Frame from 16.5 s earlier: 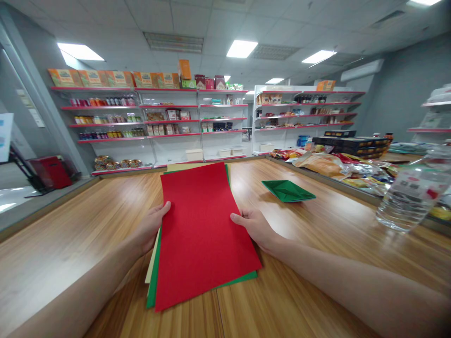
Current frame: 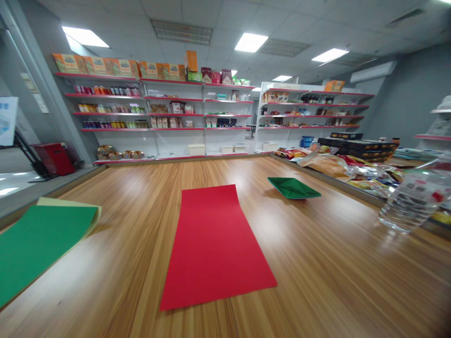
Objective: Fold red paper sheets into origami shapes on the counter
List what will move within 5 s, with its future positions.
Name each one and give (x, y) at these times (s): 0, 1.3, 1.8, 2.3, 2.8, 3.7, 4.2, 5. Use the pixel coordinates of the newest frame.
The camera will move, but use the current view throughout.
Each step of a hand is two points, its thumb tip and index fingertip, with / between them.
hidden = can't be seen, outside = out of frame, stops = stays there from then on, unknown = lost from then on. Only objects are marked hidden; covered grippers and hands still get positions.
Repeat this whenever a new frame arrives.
red paper sheet: (215, 242) (215, 242) (218, 242) (216, 204) (205, 211) (224, 232) (224, 239) (229, 247)

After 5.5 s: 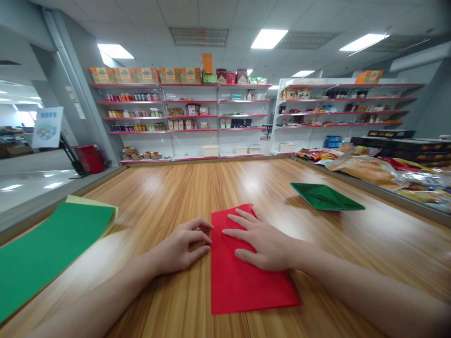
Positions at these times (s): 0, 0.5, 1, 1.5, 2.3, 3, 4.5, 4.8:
right hand: (237, 256)/(223, 233) (237, 257)/(222, 233) (237, 258)/(222, 234) (236, 259)/(222, 235) (236, 260)/(221, 236) (235, 260)/(221, 235) (235, 245)/(233, 210) (236, 250)/(231, 213)

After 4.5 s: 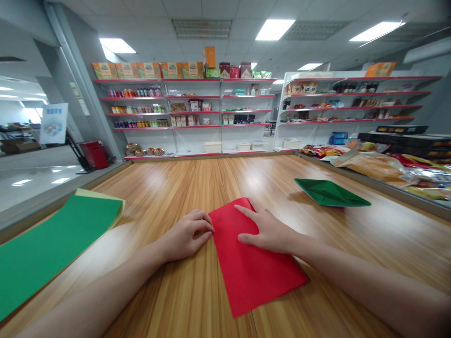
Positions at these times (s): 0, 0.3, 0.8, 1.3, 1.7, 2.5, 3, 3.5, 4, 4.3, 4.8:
red paper sheet: (252, 255) (252, 257) (253, 259) (252, 260) (251, 262) (246, 262) (243, 264) (243, 264) (243, 266) (243, 272) (244, 272)
left hand: (211, 233)/(217, 236) (209, 234)/(211, 240) (203, 229)/(209, 231) (203, 228)/(209, 230) (204, 228)/(209, 230) (214, 235)/(212, 227) (208, 230)/(210, 227) (204, 231)/(206, 232) (207, 234)/(211, 238) stops
right hand: (239, 238)/(237, 205) (241, 243)/(236, 208) (240, 245)/(234, 210) (240, 246)/(233, 210) (238, 246)/(233, 211) (236, 242)/(234, 211) (234, 269)/(223, 231) (233, 268)/(223, 231) (232, 270)/(223, 232) (230, 277)/(224, 236) (230, 276)/(223, 235)

